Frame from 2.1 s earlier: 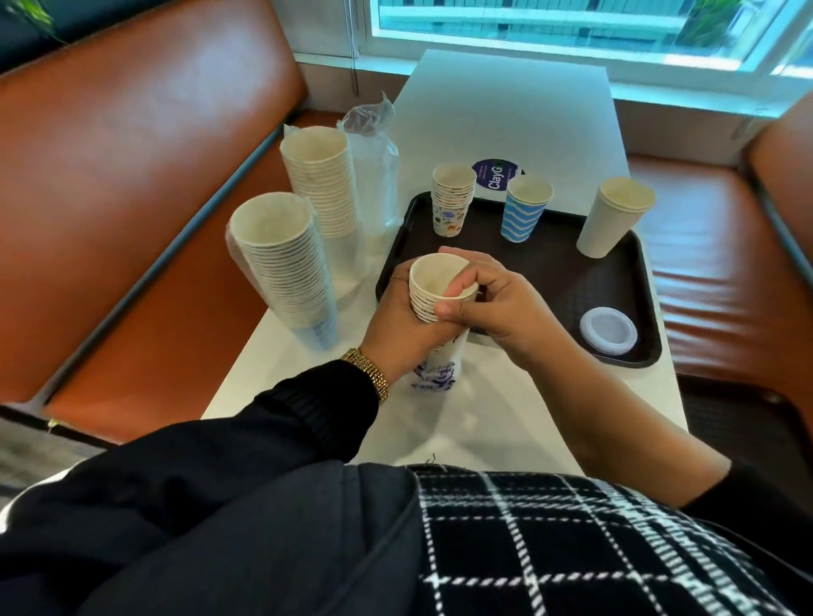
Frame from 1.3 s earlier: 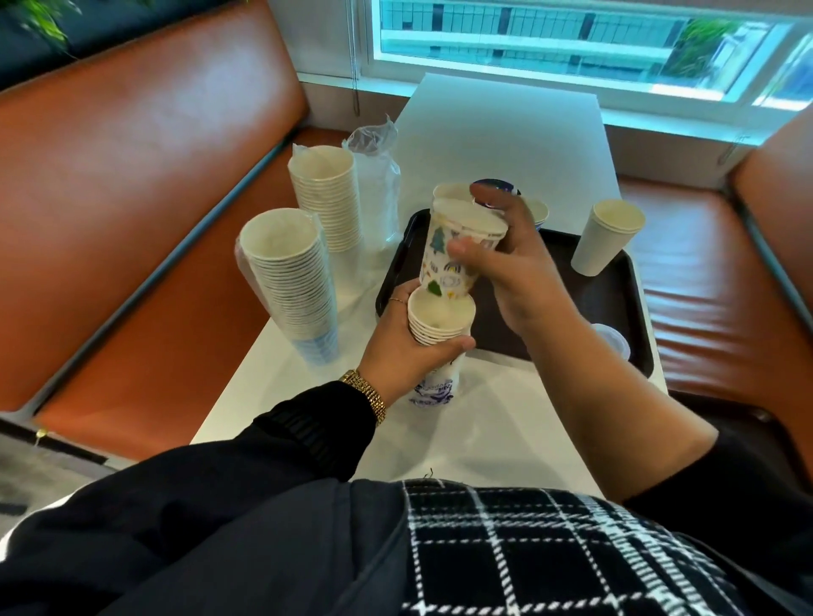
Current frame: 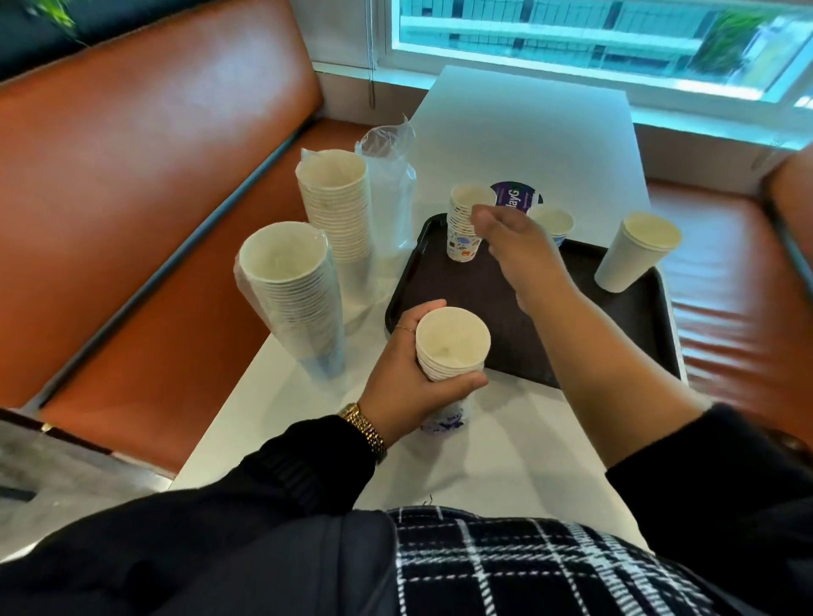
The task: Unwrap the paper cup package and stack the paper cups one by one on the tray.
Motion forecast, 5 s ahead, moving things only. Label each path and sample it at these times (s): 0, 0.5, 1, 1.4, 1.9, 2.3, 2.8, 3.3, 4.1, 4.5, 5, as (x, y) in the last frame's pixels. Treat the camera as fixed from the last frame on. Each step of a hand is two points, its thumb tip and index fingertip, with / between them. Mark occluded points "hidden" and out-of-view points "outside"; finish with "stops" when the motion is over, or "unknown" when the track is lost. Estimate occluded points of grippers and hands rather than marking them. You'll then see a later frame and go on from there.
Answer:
stack of patterned paper cups: (451, 353) (450, 361) (445, 362) (442, 375) (449, 366) (450, 364) (449, 362) (450, 363) (449, 372) (447, 379) (449, 368)
patterned paper cup: hidden (452, 345) (447, 348) (455, 344) (489, 235) (484, 159) (470, 197) (474, 205) (474, 205) (474, 205) hidden
patterned paper cup: hidden hidden hidden hidden hidden hidden hidden (450, 353) (453, 362) (453, 356) (495, 203)
left hand: (485, 382)/(448, 303) (478, 388)/(447, 316) (473, 389)/(444, 320) (489, 392)/(450, 315) (480, 395)/(444, 319) (480, 394)/(444, 319) (484, 394)/(446, 318) (484, 394)/(444, 316) (483, 398)/(448, 324) (480, 396)/(445, 324) (475, 399)/(443, 325)
right hand: (477, 209)/(471, 206) (451, 353)/(446, 323) (434, 381)/(454, 378) (443, 365)/(462, 307) (470, 236)/(517, 180) (466, 159)/(516, 115) (452, 232)/(492, 172) (440, 274)/(442, 252) (448, 392)/(447, 333) (447, 369)/(456, 299) (484, 190)/(520, 147)

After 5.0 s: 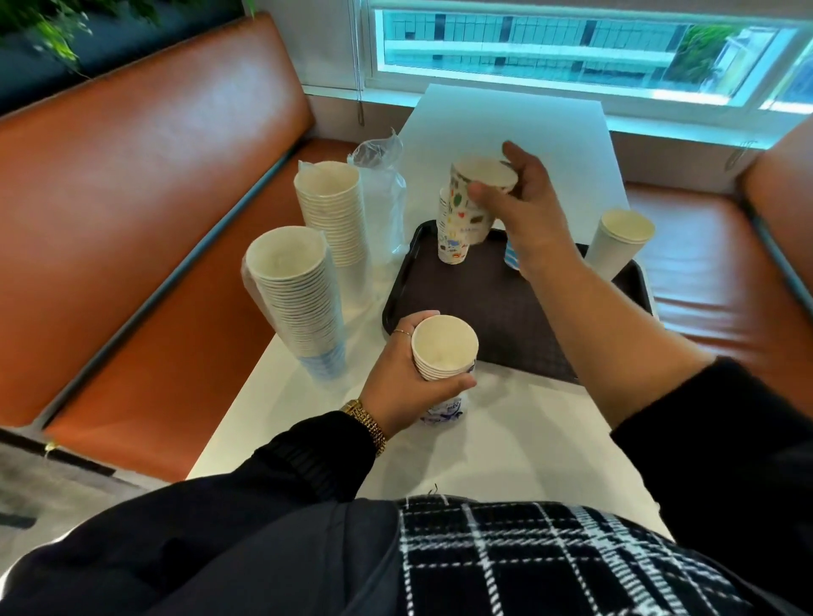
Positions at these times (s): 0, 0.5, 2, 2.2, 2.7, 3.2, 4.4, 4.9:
patterned paper cup: (476, 199) (467, 167) (462, 201) (462, 201) hidden hidden hidden hidden
patterned paper cup: hidden hidden (443, 347) (445, 340) (471, 224) (465, 158) (460, 193) (460, 193)
left hand: (469, 383)/(436, 316) (471, 383)/(439, 317) (466, 385)/(436, 319) (473, 381)/(436, 317) (468, 384)/(434, 319) (474, 383)/(440, 317) (475, 396)/(441, 332) (461, 393)/(435, 329)
right hand: (466, 189)/(497, 151) (449, 154)/(491, 127) (440, 378)/(456, 367) (440, 360)/(463, 351) (469, 224)/(495, 226) (449, 149)/(469, 158) (440, 369)/(436, 351) (451, 377)/(449, 364)

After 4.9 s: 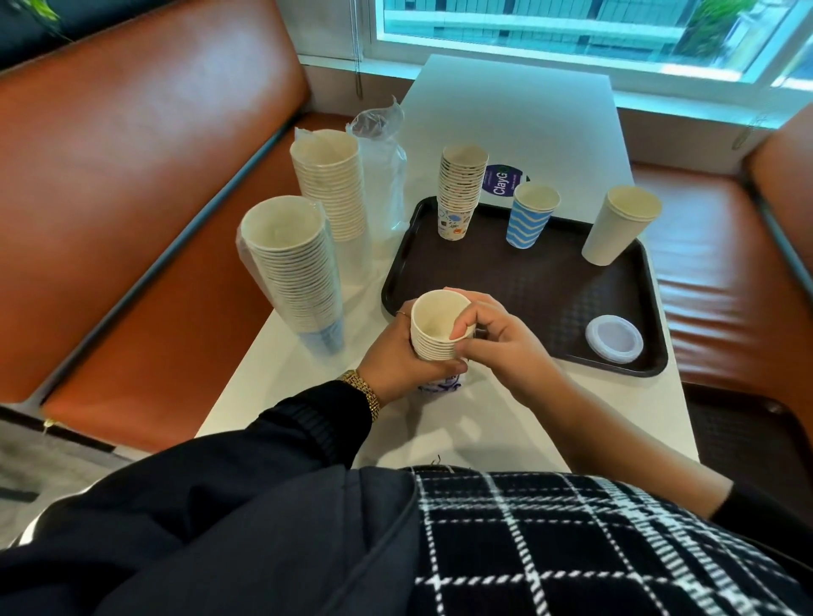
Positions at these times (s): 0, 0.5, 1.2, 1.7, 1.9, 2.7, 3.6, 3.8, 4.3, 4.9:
patterned paper cup: (442, 319) (450, 301) (474, 115) (464, 155) (464, 159) (464, 159) (464, 159) (464, 159) hidden hidden
patterned paper cup: hidden hidden hidden hidden hidden (440, 324) (441, 323) (443, 314) (472, 112) (463, 153)
right hand: (451, 353)/(450, 340) (440, 314)/(469, 245) (459, 120)/(495, 80) (456, 186)/(484, 131) (452, 197)/(466, 163) (433, 360)/(432, 343) (422, 346)/(434, 280) (421, 331)/(442, 261) (445, 94)/(501, 48) (444, 152)/(488, 114)

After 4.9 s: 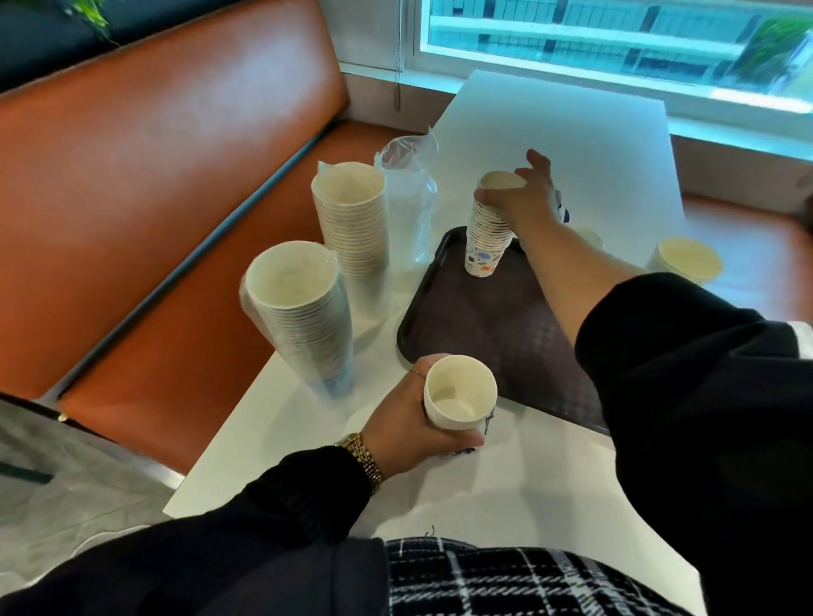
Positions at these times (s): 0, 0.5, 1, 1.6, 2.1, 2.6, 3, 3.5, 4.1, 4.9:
stack of patterned paper cups: (460, 396) (460, 396) (459, 401) (456, 408) (454, 410) (459, 399) (459, 397) (459, 397) (458, 402) (453, 411)
patterned paper cup: hidden (458, 396) (460, 407) (460, 410) (464, 401) (528, 186) (513, 156) (504, 195) stops
right hand: (479, 188)/(530, 149) (464, 290)/(470, 266) (445, 437)/(469, 347) (452, 432)/(469, 354) (439, 409)/(468, 344) (504, 181)/(534, 162) (483, 149)/(522, 135) (505, 247)/(534, 232) (455, 411)/(465, 361) (440, 420)/(463, 346)

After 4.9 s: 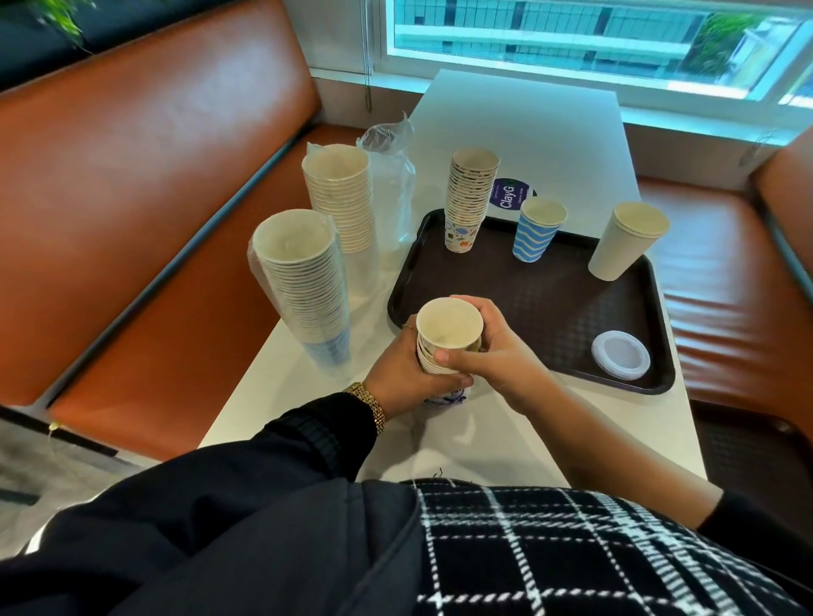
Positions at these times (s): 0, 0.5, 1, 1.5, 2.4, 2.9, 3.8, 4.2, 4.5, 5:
patterned paper cup: (448, 331) (474, 192) (486, 133) (475, 161) (475, 161) (475, 161) hidden hidden hidden hidden
patterned paper cup: hidden hidden hidden (448, 343) (448, 342) (449, 337) (481, 115) (468, 159) (474, 158) (474, 158)
right hand: (432, 359)/(448, 300) (452, 195)/(488, 169) (462, 138)/(508, 108) (470, 220)/(474, 209) (440, 382)/(450, 312) (422, 365)/(457, 289) (468, 101)/(493, 66) (450, 163)/(467, 136) (459, 158)/(480, 123) (457, 293)/(450, 282)

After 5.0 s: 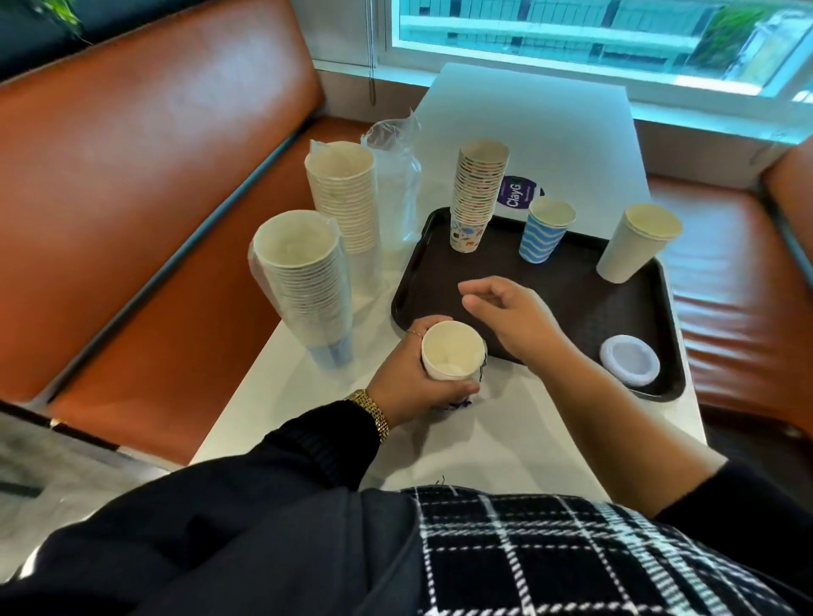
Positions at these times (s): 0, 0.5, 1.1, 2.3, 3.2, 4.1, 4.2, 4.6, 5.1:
stack of patterned paper cups: (452, 356) (451, 362) (449, 370) (452, 357) (449, 357) (479, 328) (481, 331) (472, 335) (467, 326)
clear plastic wrapper with purple print: (455, 403) (450, 405) (451, 405) (461, 402) (420, 372) (449, 363) (451, 369) (458, 421) (451, 423)
patterned paper cup: (452, 349) (452, 353) (452, 348) (487, 120) (488, 157) stops
left hand: (477, 390)/(453, 325) (469, 392)/(446, 328) (470, 394)/(442, 327) (476, 393)/(451, 329) (464, 413)/(407, 318) (440, 383)/(447, 374) (444, 388)/(447, 377) (512, 384)/(443, 276) (491, 364)/(471, 298)
right hand: (463, 298)/(456, 286) (443, 387)/(454, 317) (442, 379)/(454, 315) (469, 119)/(505, 80) (435, 391)/(429, 335) (466, 339)/(492, 282) (467, 335)/(493, 285) (451, 341)/(467, 295) (454, 315)/(459, 288)

